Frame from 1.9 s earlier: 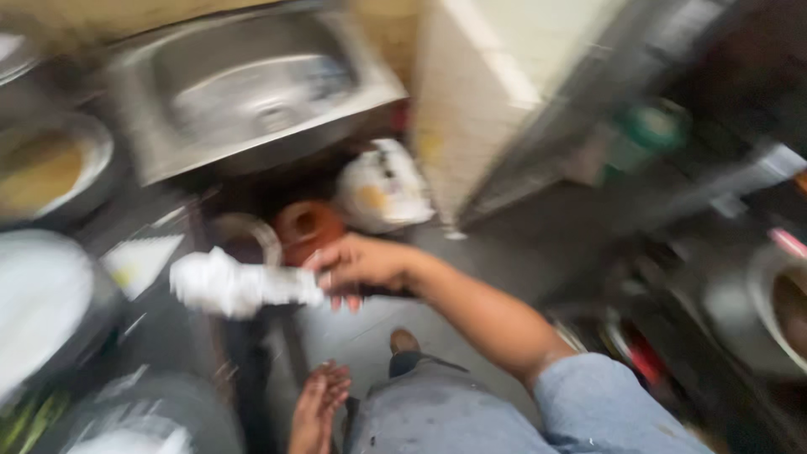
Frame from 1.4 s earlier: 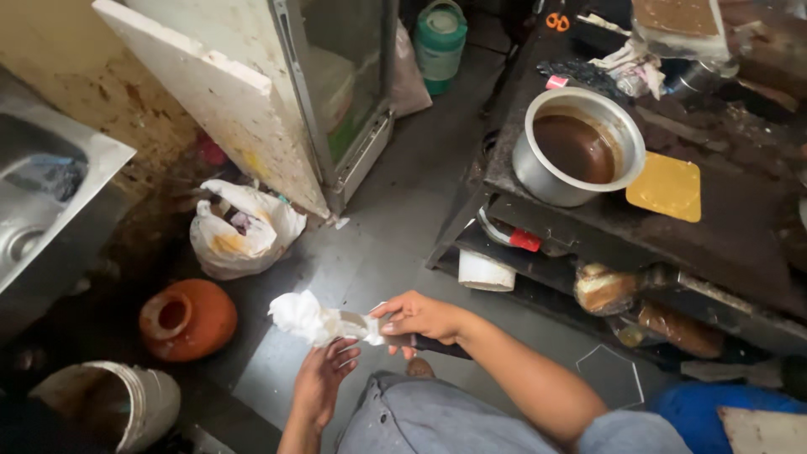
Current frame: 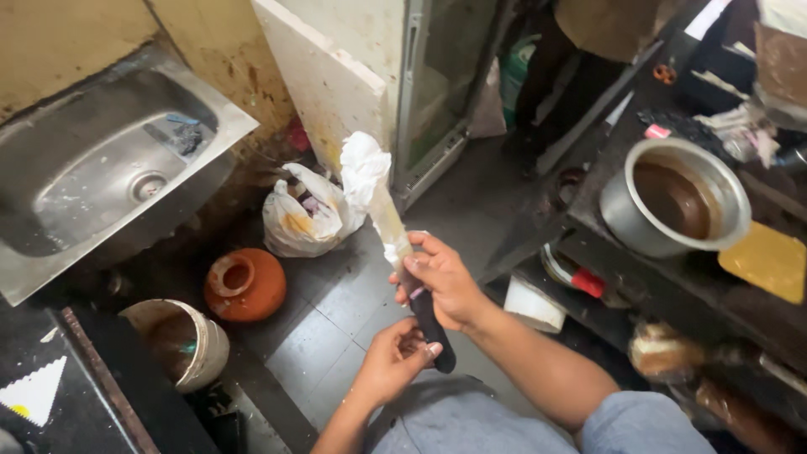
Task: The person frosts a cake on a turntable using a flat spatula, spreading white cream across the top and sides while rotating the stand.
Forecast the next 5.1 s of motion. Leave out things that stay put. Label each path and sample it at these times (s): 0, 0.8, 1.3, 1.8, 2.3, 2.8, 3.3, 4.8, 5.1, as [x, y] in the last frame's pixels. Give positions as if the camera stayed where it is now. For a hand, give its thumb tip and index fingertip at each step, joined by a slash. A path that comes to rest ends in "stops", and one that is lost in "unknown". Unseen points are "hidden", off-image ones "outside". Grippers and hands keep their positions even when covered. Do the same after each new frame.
flat metal spatula with black handle: [398, 252] [332, 278] [328, 282] [324, 284] [325, 282] [326, 281] [330, 280] [267, 341] outside
left hand: [437, 349]/[434, 331] [385, 339]/[379, 315] [381, 342]/[375, 320] [378, 344]/[372, 322] [378, 342]/[373, 321] [377, 339]/[372, 317] [382, 340]/[376, 318] [364, 345]/[347, 341] outside
right hand: [410, 259]/[401, 242] [463, 208]/[447, 201] [439, 243]/[450, 245] [437, 238]/[434, 221] [441, 238]/[454, 201] [499, 295]/[424, 302] [473, 224]/[417, 224] [281, 345]/[241, 330] [261, 430]/outside

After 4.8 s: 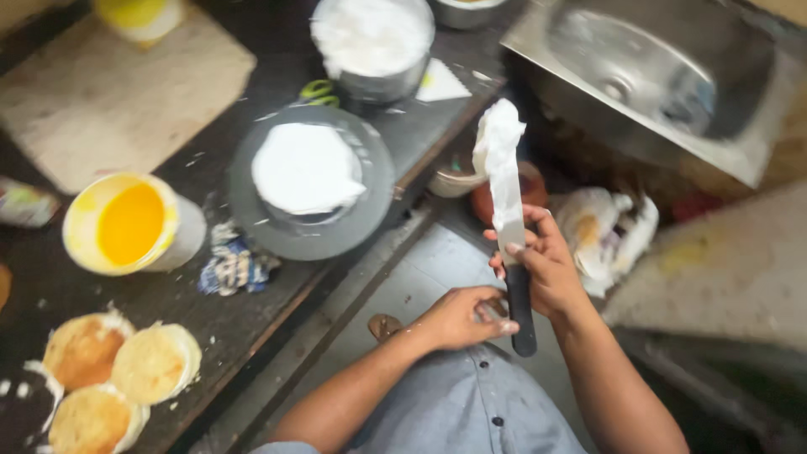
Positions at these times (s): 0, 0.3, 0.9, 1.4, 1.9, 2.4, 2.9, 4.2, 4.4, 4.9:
flat metal spatula with black handle: [511, 233] [405, 220] [346, 288] [292, 265] [190, 386] outside outside [152, 345] [152, 337] [152, 329]
round grey cake turntable: [310, 183] [310, 183] [263, 293] [150, 438] outside outside outside [107, 411] [122, 389] [154, 353]
white frosted cake: [306, 169] [306, 169] [283, 264] [243, 313] [261, 336] [261, 336] [261, 336] [203, 318] [203, 305] [209, 290]
left hand: [504, 324]/[502, 304] [372, 282]/[378, 276] [277, 329]/[278, 313] [293, 349]/[293, 330] [264, 381]/[260, 362] outside outside/[258, 445] [238, 371]/[228, 347] [239, 365]/[226, 342] [241, 359]/[229, 338]
right hand: [512, 247]/[516, 209] [443, 242]/[422, 218] [381, 293]/[343, 288] [309, 265]/[293, 255] [203, 374]/[196, 367] outside outside [167, 370]/[167, 366] [166, 364]/[170, 355] [174, 360]/[173, 354]

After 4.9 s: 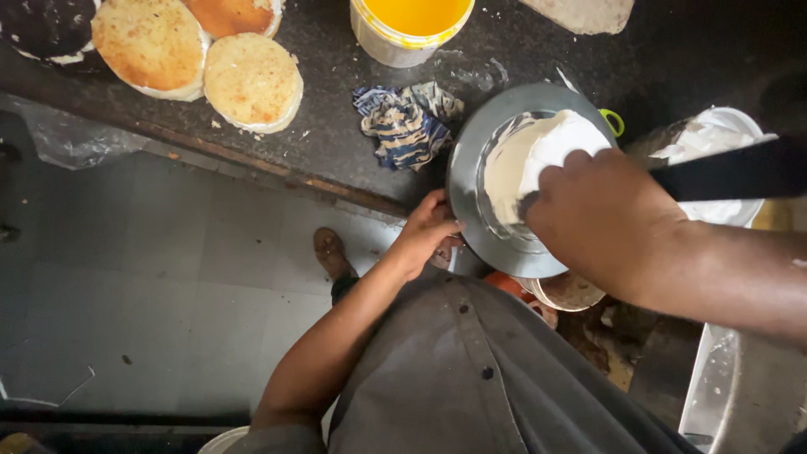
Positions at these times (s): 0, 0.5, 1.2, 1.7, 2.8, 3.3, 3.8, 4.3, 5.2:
flat metal spatula with black handle: [618, 187] [622, 158] outside [781, 236] [567, 91] [598, 189] [586, 217] [693, 179] [579, 158]
round grey cake turntable: [532, 180] [533, 179] [543, 194] [539, 191] outside outside outside [423, 229] [441, 168]
white frosted cake: [540, 165] [523, 168] [541, 183] [544, 177] outside outside outside [460, 202] [465, 167]
left hand: [462, 226]/[459, 196] [461, 224]/[457, 193] [432, 220]/[434, 195] [434, 212]/[432, 190] unknown
right hand: [584, 224]/[575, 213] [578, 203]/[569, 190] outside [785, 227]/[770, 227] [591, 107]/[546, 105] [624, 211]/[592, 204] [594, 238]/[578, 201] [681, 215]/[693, 212] [539, 212]/[536, 203]

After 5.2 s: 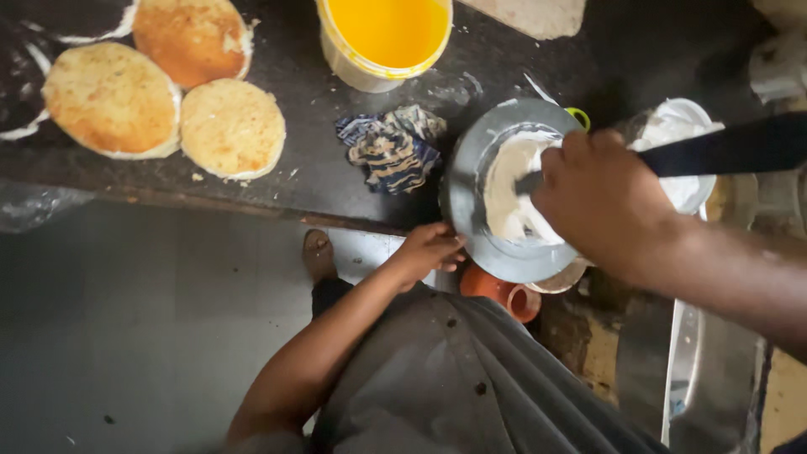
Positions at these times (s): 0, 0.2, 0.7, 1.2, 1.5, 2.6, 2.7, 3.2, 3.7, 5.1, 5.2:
flat metal spatula with black handle: [618, 166] [619, 194] [626, 194] [626, 195] [630, 181] [765, 195] [765, 196] [695, 222] [683, 265] [604, 202] [610, 206]
round grey cake turntable: [520, 189] [525, 189] [543, 185] [546, 184] [551, 189] outside outside outside [571, 217] [529, 215] [526, 216]
white frosted cake: [527, 183] [536, 183] [549, 177] [550, 175] [551, 183] outside outside outside [572, 212] [524, 208] [521, 209]
left hand: [463, 242]/[464, 245] [460, 244]/[461, 241] [460, 245]/[459, 237] [455, 237]/[454, 231] [459, 232]/[462, 220] [441, 216]/[447, 194] [442, 217]/[448, 195] [441, 220]/[439, 199] [434, 230]/[435, 217] [430, 239]/[437, 213] [432, 241]/[440, 213]
right hand: [586, 213]/[581, 205] [580, 227]/[572, 219] [589, 229]/[579, 217] [595, 240]/[573, 215] [597, 234]/[590, 218] [766, 183]/[757, 181] [755, 183]/[744, 183] [717, 235]/[705, 218] [671, 281]/[681, 284] [560, 268]/[542, 229] [563, 265]/[545, 232]

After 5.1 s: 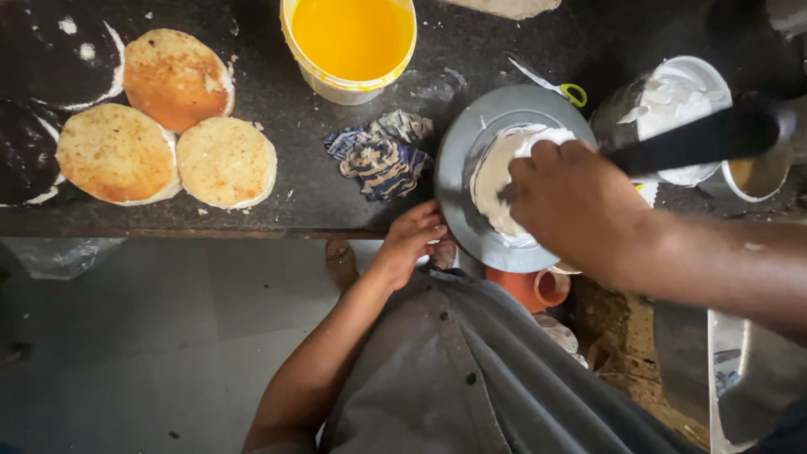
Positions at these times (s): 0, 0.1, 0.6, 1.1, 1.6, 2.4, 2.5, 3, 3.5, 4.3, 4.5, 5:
flat metal spatula with black handle: [603, 164] [609, 167] [612, 166] [614, 171] [619, 178] [614, 160] [625, 180] [628, 169] [632, 169] [614, 163] [602, 161] [599, 157]
round grey cake turntable: [517, 178] [513, 179] [513, 180] [516, 183] [515, 182] [514, 181] [515, 182] [522, 174] [522, 164] [514, 163] [507, 161] [497, 158]
white frosted cake: [517, 177] [513, 178] [514, 179] [516, 180] [523, 174] [520, 170] [524, 173] [530, 167] [534, 158] [528, 158] [524, 155] [505, 156]
left hand: [443, 231]/[447, 204] [445, 232]/[449, 205] [444, 230]/[450, 207] [440, 221]/[450, 209] [429, 204]/[458, 214] [411, 187]/[457, 211] [411, 185]/[459, 209] [414, 180]/[467, 207] [391, 156]/[445, 163] [407, 173]/[448, 181] [399, 167]/[443, 175] [389, 174]/[434, 185]
right hand: [570, 235]/[546, 201] [572, 232]/[550, 202] [582, 243]/[561, 208] [579, 245]/[559, 208] [567, 216]/[558, 204] [571, 223]/[562, 198] [575, 224]/[564, 203] [592, 243]/[568, 198] [594, 258]/[580, 224] [581, 264]/[569, 221] [579, 263]/[566, 218] [580, 254]/[554, 209]

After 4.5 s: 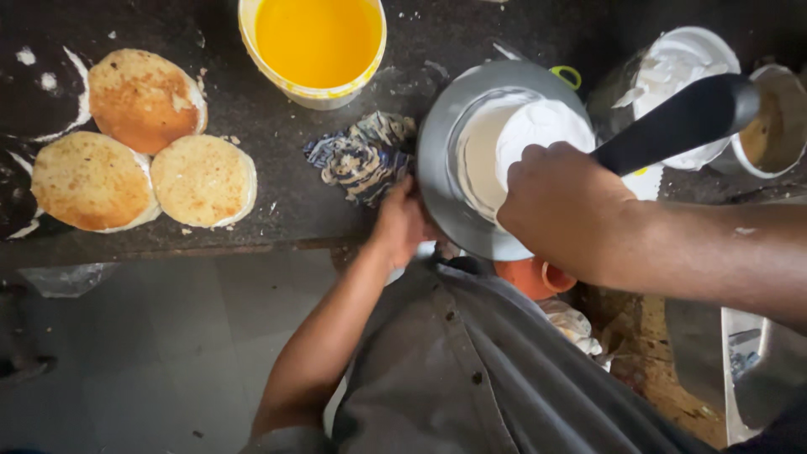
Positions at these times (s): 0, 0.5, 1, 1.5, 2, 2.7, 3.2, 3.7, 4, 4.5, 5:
flat metal spatula with black handle: [593, 164] [589, 159] [586, 155] [582, 155] [593, 142] [674, 139] [681, 231] [606, 199] [598, 203] [592, 234] [645, 217]
round grey cake turntable: [506, 160] [495, 158] [487, 158] [484, 153] [486, 150] [505, 143] [503, 145] [504, 141] [504, 129] [479, 132] [488, 136]
white frosted cake: [523, 154] [504, 155] [504, 149] [496, 149] [503, 142] [513, 143] [507, 140] [508, 129] [514, 122] [487, 125] [499, 123]
left hand: [395, 168]/[440, 176] [385, 176]/[432, 186] [377, 177]/[424, 187] [375, 179]/[423, 188] [374, 170]/[417, 167] [414, 141]/[418, 134] [420, 115]/[413, 112] [448, 70]/[444, 74] [466, 229]/[450, 214] [386, 151]/[399, 145] [394, 162]/[395, 155]
right hand: [569, 270]/[556, 223] [571, 260]/[544, 213] [549, 227]/[538, 206] [558, 238]/[543, 212] [555, 214]/[545, 196] [701, 184]/[667, 136] [667, 242]/[684, 232] [602, 209]/[620, 172] [591, 208]/[603, 170] [601, 247]/[604, 210] [628, 239]/[649, 215]

